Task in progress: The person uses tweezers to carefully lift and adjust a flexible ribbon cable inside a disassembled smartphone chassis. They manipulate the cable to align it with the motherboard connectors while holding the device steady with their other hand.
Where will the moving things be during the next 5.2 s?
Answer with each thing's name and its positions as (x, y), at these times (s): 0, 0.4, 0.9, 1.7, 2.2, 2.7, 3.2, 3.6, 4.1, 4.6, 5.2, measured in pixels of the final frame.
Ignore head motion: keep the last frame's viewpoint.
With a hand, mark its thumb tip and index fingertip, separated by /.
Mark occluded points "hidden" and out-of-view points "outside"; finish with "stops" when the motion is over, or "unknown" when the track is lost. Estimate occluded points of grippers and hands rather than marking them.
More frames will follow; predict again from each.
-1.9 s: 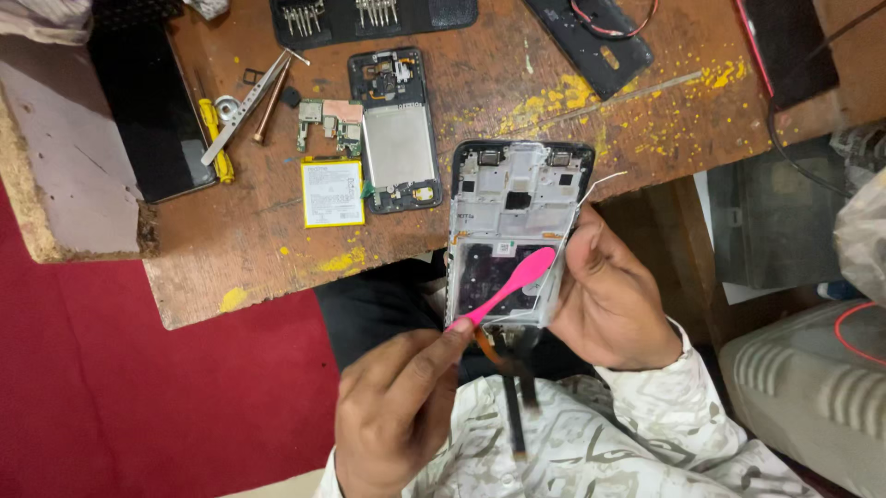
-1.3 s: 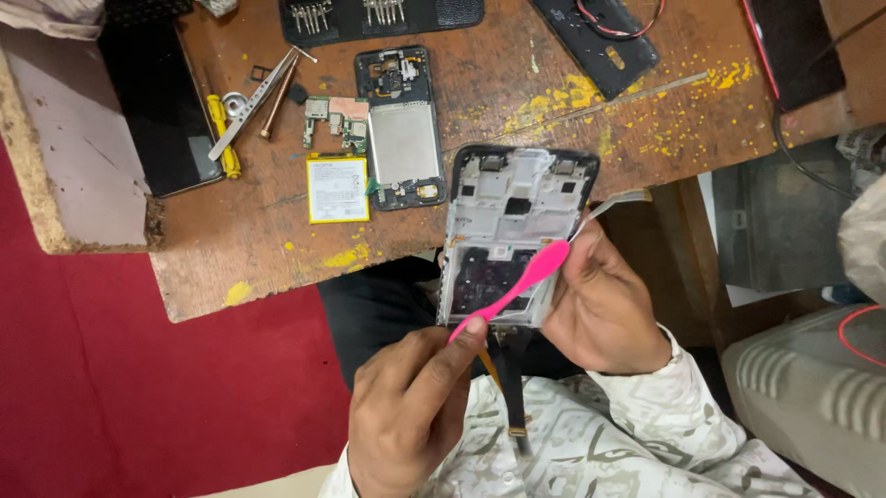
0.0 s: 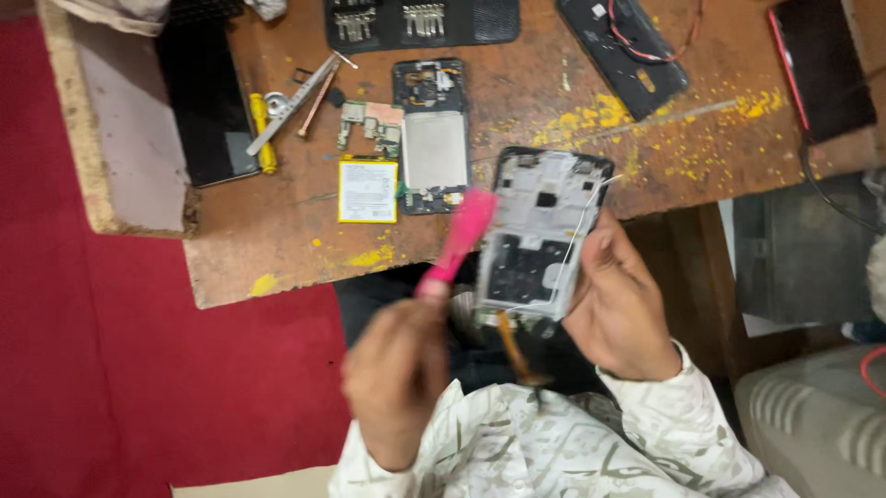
pink toothbrush: (443, 270) (276, 236) (275, 224) stops
silver phone chassis with ribbon cables: (541, 235) (546, 177) (519, 160) (501, 154) (507, 156) (506, 159) (504, 156) (513, 144) (502, 145) stops
left hand: (430, 313)/(431, 302) (284, 271)/(282, 247) (504, 281)/(445, 231) (489, 237)/(432, 176) (495, 238)/(441, 183) (494, 241)/(444, 188) (496, 237)/(451, 176) (483, 221)/(501, 193) (491, 254)/(480, 219) (481, 220)/(468, 192) (492, 226)/(467, 197)
right hand: (606, 228)/(559, 188) (600, 158)/(562, 136) (544, 196)/(557, 115) (523, 206)/(508, 179) (516, 209)/(514, 186) (508, 217)/(506, 192) (507, 231)/(502, 209) (505, 234)/(502, 202) (500, 228)/(491, 206) (504, 235)/(491, 208) (503, 235)/(492, 206)

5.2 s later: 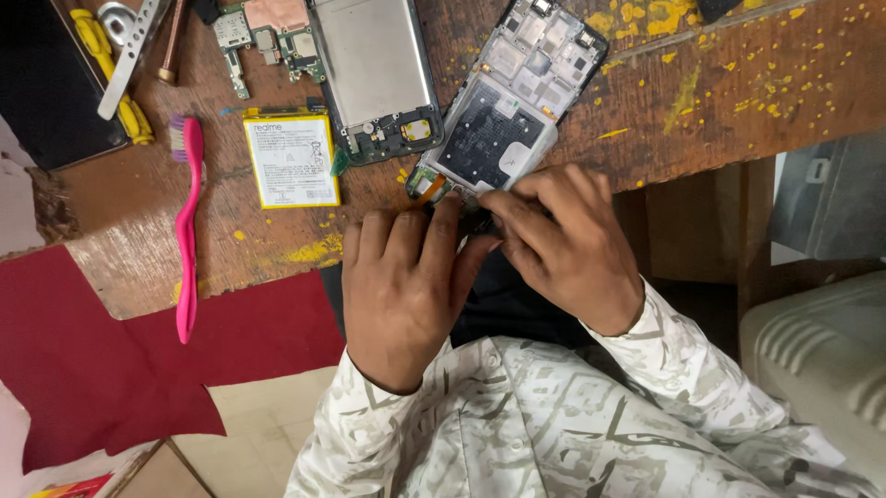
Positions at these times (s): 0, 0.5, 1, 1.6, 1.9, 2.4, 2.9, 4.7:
silver phone chassis with ribbon cables: (507, 108) (509, 109) (505, 108) (502, 109) (500, 108) (492, 109) (491, 121) (499, 118)
left hand: (488, 237)/(453, 197) (477, 234)/(455, 196) (442, 234)/(448, 206) (467, 232)/(438, 192) (467, 243)/(437, 197) (444, 234)/(425, 196) (429, 228)/(427, 196) (183, 80)/(178, 61)
right hand: (503, 230)/(488, 197) (502, 227)/(483, 191) (505, 224)/(478, 187) (502, 222)/(474, 186) (511, 219)/(479, 187) (524, 218)/(478, 189) (509, 207)/(495, 182) (508, 204)/(483, 194)

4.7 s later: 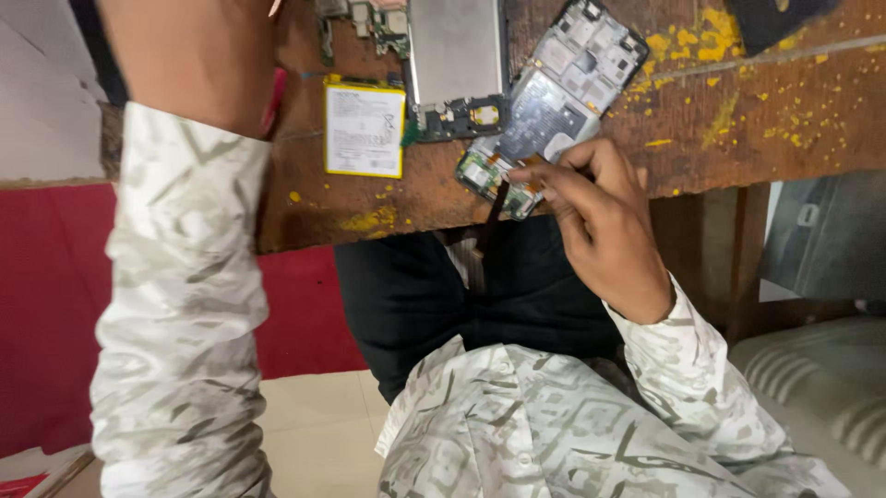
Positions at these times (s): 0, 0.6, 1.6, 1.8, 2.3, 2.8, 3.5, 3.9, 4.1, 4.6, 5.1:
silver phone chassis with ribbon cables: (552, 108) (545, 106) (537, 113) stops
metal tweezers: hidden (338, 269) (426, 252) (427, 250) (430, 256) (430, 254) (431, 253) (427, 249) (424, 243) (419, 242) (425, 247)
left hand: (261, 37)/(261, 18) (404, 288)/(396, 243) (466, 216)/(440, 217) (467, 216)/(440, 218) (468, 219)/(443, 217) (472, 219)/(442, 215) (475, 219)/(442, 214) (471, 220)/(440, 215) (467, 218)/(440, 209) (463, 216)/(435, 205) (468, 214)/(440, 212)
right hand: (550, 190)/(528, 178) (543, 192)/(514, 168) (533, 190)/(526, 179) (533, 190)/(518, 176) (545, 195)/(514, 172) stops

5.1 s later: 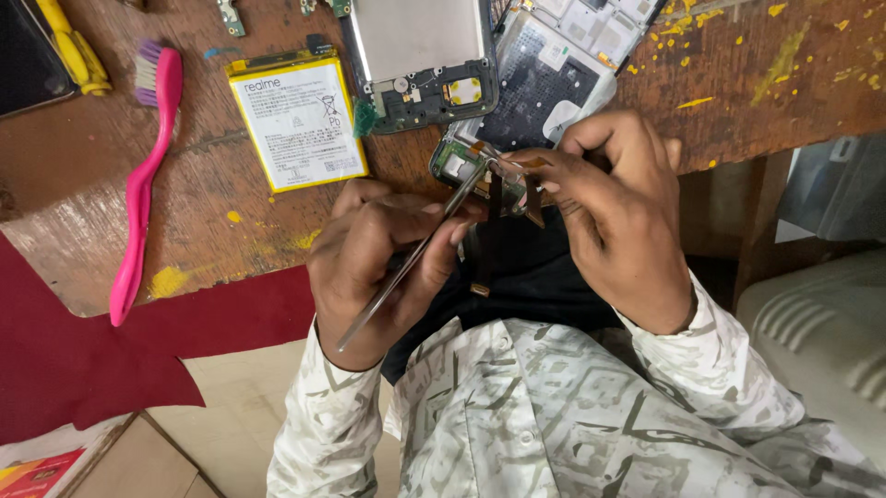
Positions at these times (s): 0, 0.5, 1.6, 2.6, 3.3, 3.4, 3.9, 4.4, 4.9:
silver phone chassis with ribbon cables: (552, 80) (558, 68) (565, 66) (564, 67) (566, 60) (565, 60) (560, 57) (559, 46) (557, 48)
metal tweezers: (413, 257) (407, 264) (414, 250) (407, 248) (410, 245) (410, 246) (416, 253) (417, 244) (417, 239)
left hand: (464, 227)/(427, 230) (457, 229)/(422, 228) (460, 218)/(428, 213) (453, 219)/(424, 210) (456, 214)/(425, 208) (456, 216)/(424, 212) (464, 220)/(433, 220) stops
right hand: (552, 183)/(515, 155) (573, 185)/(516, 154) (578, 191)/(527, 160) (572, 194)/(524, 167) (570, 189)/(522, 161) (571, 192)/(522, 162) (558, 181)/(521, 159) stops

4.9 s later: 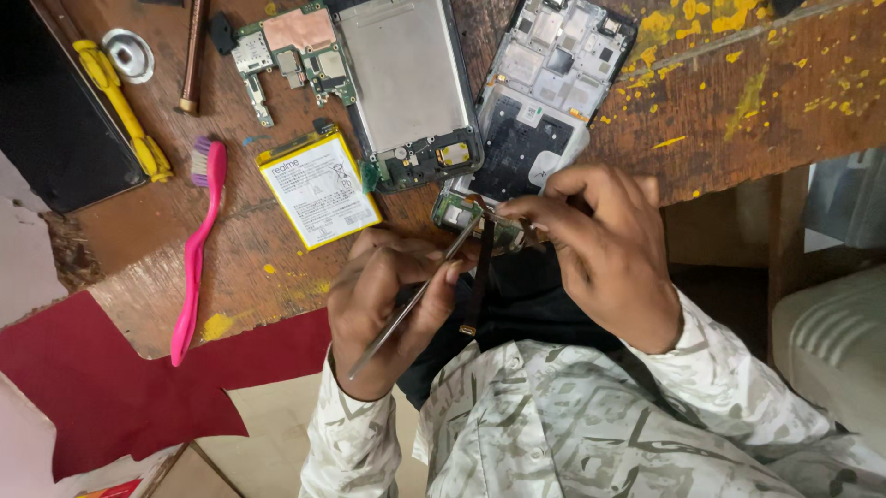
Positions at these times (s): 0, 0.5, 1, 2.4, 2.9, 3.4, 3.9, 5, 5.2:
metal tweezers: (415, 296) (409, 291) (415, 296) (415, 293) (414, 293) (416, 294) (418, 292) (481, 313) (482, 312)
left hand: (454, 268)/(426, 274) (450, 265)/(425, 270) (458, 265)/(432, 269) (458, 267)/(429, 274) (456, 267)/(428, 272) (460, 269)/(432, 275) (459, 266)/(433, 271) (499, 274)/(483, 299) (498, 271)/(485, 298)

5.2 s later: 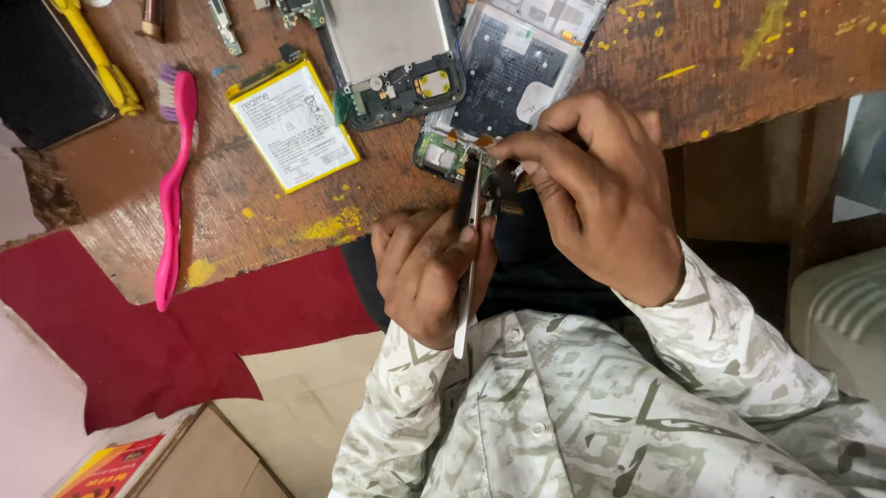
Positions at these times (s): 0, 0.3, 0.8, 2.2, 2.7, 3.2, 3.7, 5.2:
silver phone chassis with ribbon cables: (514, 58) (513, 60) (514, 61) (514, 68) (522, 66) (518, 65) (517, 65) (508, 78)
metal tweezers: (469, 259) (467, 260) (465, 262) (468, 261) (466, 268) (463, 274) stops
left hand: (488, 216)/(471, 241) (483, 216)/(467, 235) (485, 216)/(461, 246) (490, 224)/(466, 253) (493, 230)/(469, 254) (496, 228)/(463, 261) (493, 227)/(464, 246) (491, 223)/(463, 242)
right hand: (530, 168)/(506, 149) (528, 167)/(510, 153) (525, 163)/(512, 152) (525, 176)/(520, 148) (524, 179)/(534, 164) (521, 177)/(526, 158) (520, 185)/(523, 157) (541, 190)/(540, 172)

